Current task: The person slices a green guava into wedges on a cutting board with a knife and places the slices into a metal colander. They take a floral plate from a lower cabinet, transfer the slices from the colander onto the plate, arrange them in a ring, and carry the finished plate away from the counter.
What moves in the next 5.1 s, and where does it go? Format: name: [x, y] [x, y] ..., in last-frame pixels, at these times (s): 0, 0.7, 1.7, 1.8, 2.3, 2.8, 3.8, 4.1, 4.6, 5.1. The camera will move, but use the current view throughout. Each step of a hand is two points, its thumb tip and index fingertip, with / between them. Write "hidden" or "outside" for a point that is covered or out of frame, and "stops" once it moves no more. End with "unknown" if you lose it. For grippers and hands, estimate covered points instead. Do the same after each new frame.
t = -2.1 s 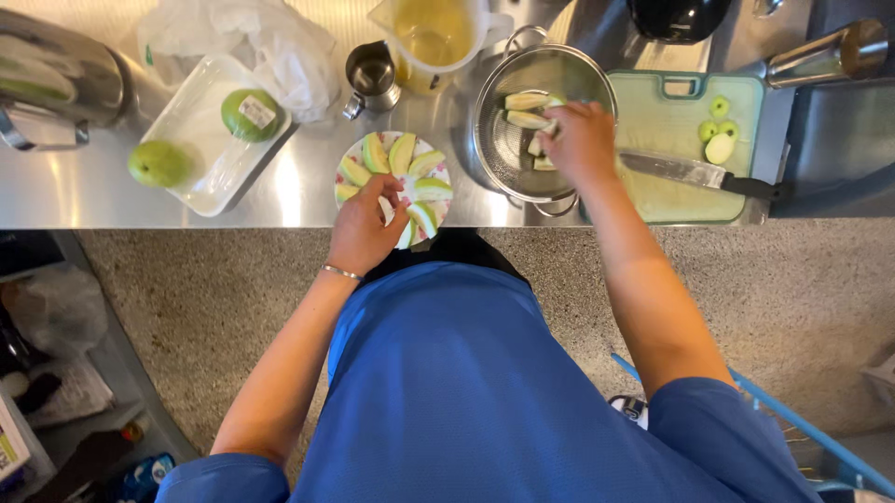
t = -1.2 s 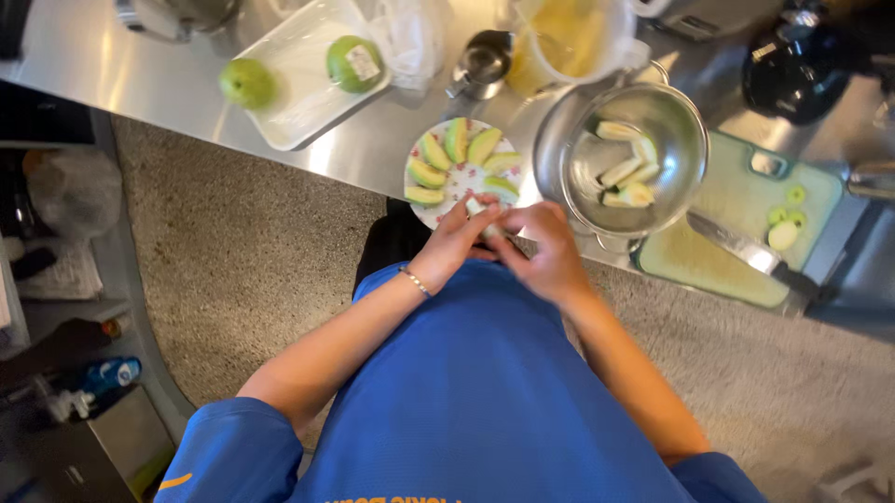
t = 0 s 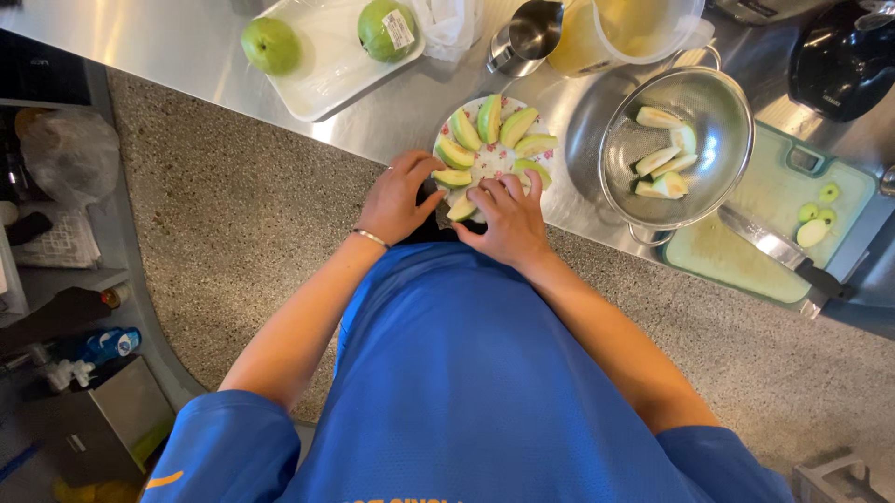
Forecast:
guava wedge with broad green skin: [533, 170] [533, 170] [533, 170] [533, 170] [533, 170] [531, 178] [644, 179] [632, 171] [639, 153] [639, 153]
slim guava wedge: [657, 117] [657, 117] [657, 117] [657, 117] [657, 117] [657, 117] [657, 117] [657, 117] [648, 114] [529, 186]
left hand: [440, 193]/[438, 168] [436, 184]/[438, 173] [440, 185]/[433, 153] [443, 182]/[436, 147] [446, 172]/[435, 131] [440, 166]/[428, 132] [526, 190]/[532, 161] [517, 178]/[522, 156] [470, 148]/[469, 129] [489, 203]/[487, 185]
right hand: [457, 226]/[471, 193] [456, 216]/[472, 183] [516, 233]/[521, 196] [514, 232]/[519, 195] [530, 190]/[536, 168] [526, 195]/[542, 165] [625, 196]/[640, 177] [637, 156]/[639, 143] [633, 121]/[650, 104] [529, 200]/[534, 186]

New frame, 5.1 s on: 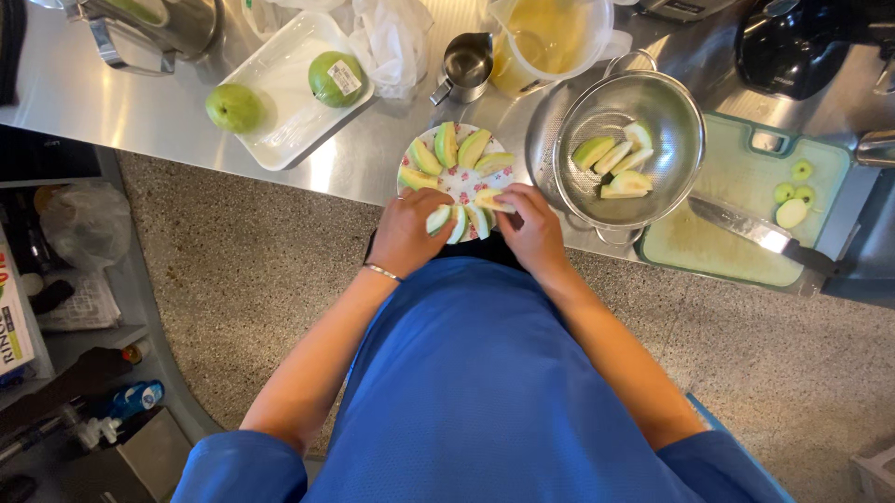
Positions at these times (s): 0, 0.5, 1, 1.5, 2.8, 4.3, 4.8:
left hand: [455, 221]/[450, 203] [473, 224]/[468, 207] [476, 221]/[469, 207] [450, 240]/[448, 217] [425, 250]/[433, 212] [501, 185]/[501, 172] [538, 176]/[536, 166]
right hand: [496, 213]/[499, 199] [495, 213]/[497, 198] [492, 200]/[491, 190] [492, 246]/[495, 220] [493, 236]/[496, 210] [663, 182]/[671, 171] [580, 179]/[604, 138]

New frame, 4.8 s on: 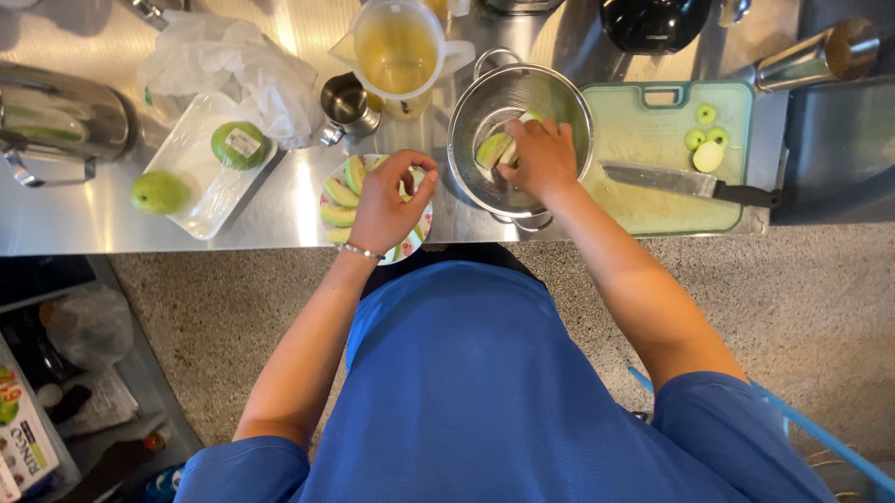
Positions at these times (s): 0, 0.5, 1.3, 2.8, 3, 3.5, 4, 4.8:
guava wedge: [509, 151] [423, 213] [378, 201] [389, 200] stops
thick guava wedge: [536, 164] [536, 164] [536, 164] [536, 164] [543, 167] [538, 170] [503, 152] [391, 203]
narrow guava wedge: [527, 178] [527, 178] [527, 178] [527, 178] [527, 178] [515, 181] [502, 184] [527, 175]
left hand: [435, 178]/[432, 169] [417, 214]/[427, 201] [342, 226]/[333, 209] [385, 217]/[378, 211] [383, 213]/[376, 206] [373, 212]/[364, 211] [383, 227]/[372, 209] [381, 216]/[377, 210]
right hand: [499, 171]/[508, 127] [423, 240]/[421, 187] [374, 222]/[394, 212] [543, 156]/[547, 137] [547, 179]/[551, 160] [536, 191]/[533, 159] [488, 173]/[497, 144] [404, 210]/[404, 185]

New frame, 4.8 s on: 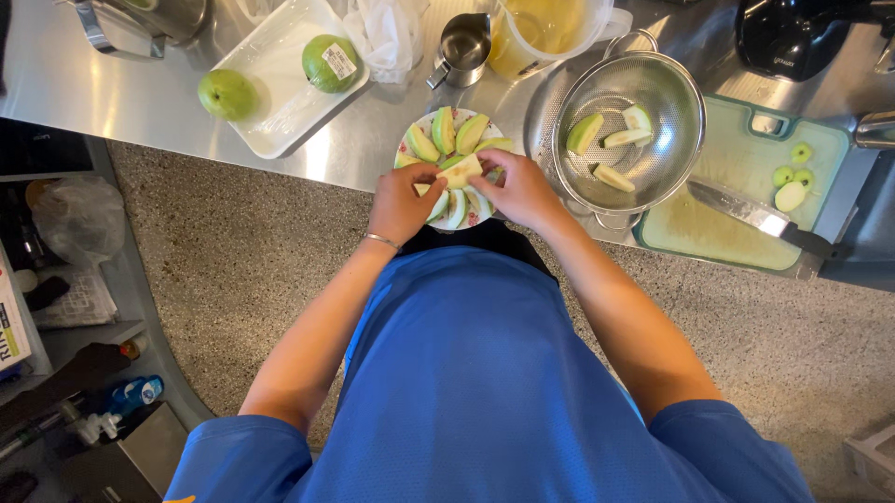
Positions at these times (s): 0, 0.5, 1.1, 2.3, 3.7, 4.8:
narrow guava wedge: [613, 177] [613, 177] [613, 177] [605, 181] [477, 195] [468, 184]
left hand: [444, 182]/[439, 175] [441, 185]/[441, 182] [446, 192]/[441, 177] [447, 174]/[443, 170] [457, 222]/[454, 199] [458, 204]/[451, 189]
right hand: [471, 182]/[474, 156] [476, 199]/[471, 171] [467, 181]/[456, 157] [600, 190]/[611, 175] [484, 202]/[478, 192] [496, 179]/[501, 161]

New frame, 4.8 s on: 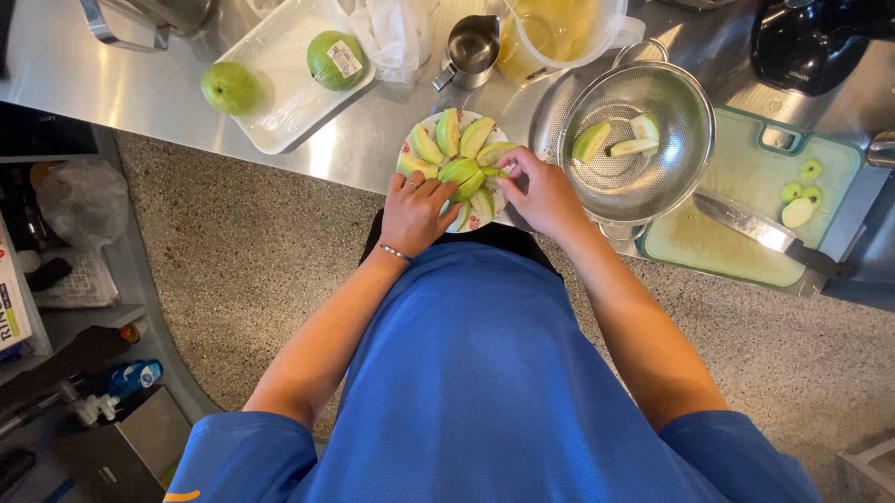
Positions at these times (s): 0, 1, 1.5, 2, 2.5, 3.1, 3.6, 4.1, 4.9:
guava wedge with broad green skin: [590, 141] [590, 141] [590, 141] [590, 141] [590, 141] [590, 141] [590, 141] [587, 150] [480, 166]
left hand: [458, 205]/[451, 190] [452, 206]/[445, 189] [443, 196]/[434, 177] [401, 198]/[393, 181] [419, 171]/[397, 146] [418, 168]/[402, 149] [413, 169]/[397, 153] [399, 174]/[390, 165] [408, 162]/[407, 159]
right hand: [497, 182]/[503, 163] [493, 192]/[499, 175] [490, 192]/[495, 171] [471, 196]/[467, 166] [472, 198]/[456, 168] [471, 200]/[450, 170] [494, 176]/[486, 156] [584, 176]/[597, 135] [480, 186]/[500, 150]

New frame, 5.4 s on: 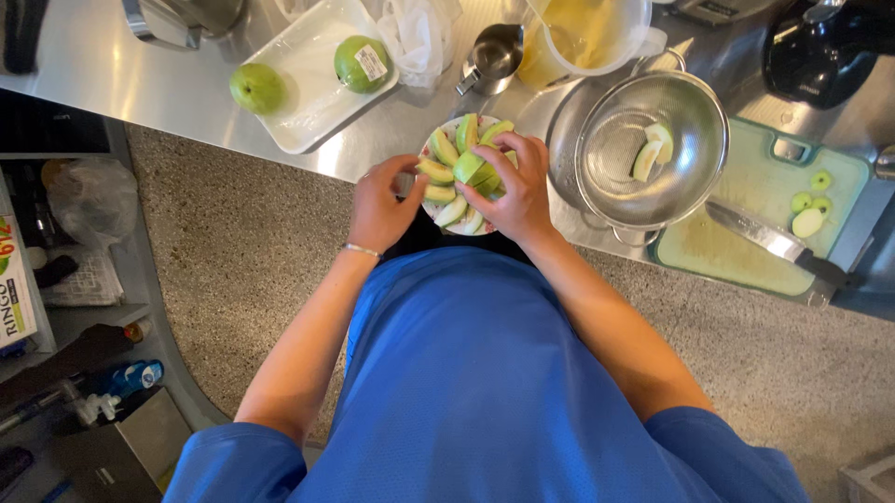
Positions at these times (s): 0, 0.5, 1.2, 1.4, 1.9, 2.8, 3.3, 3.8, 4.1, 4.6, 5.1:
guava wedge with broad green skin: [471, 166] [465, 169] [464, 177] [450, 189] [446, 193] [449, 195] [449, 193] stops
long pale guava wedge: [646, 159] [646, 159] [646, 159] [646, 159] [646, 159] [646, 159] [646, 159] [648, 165] [649, 169] [651, 163] [490, 166]
left hand: [428, 180]/[417, 158] [459, 186]/[463, 158] [462, 196]/[457, 165] [458, 213]/[449, 167] [456, 214]/[441, 170] [456, 219]/[442, 176] [459, 216]/[444, 177] [460, 215]/[452, 175] [459, 214]/[447, 169] stops
right hand: [463, 185]/[476, 149] [473, 189]/[478, 161] [477, 184]/[473, 161] [467, 190]/[455, 171] [457, 187]/[443, 176] [486, 200]/[474, 180] [654, 169]/[650, 115] [630, 173]/[615, 146] [642, 178]/[626, 142] [641, 168]/[645, 153] [498, 173]/[499, 155]

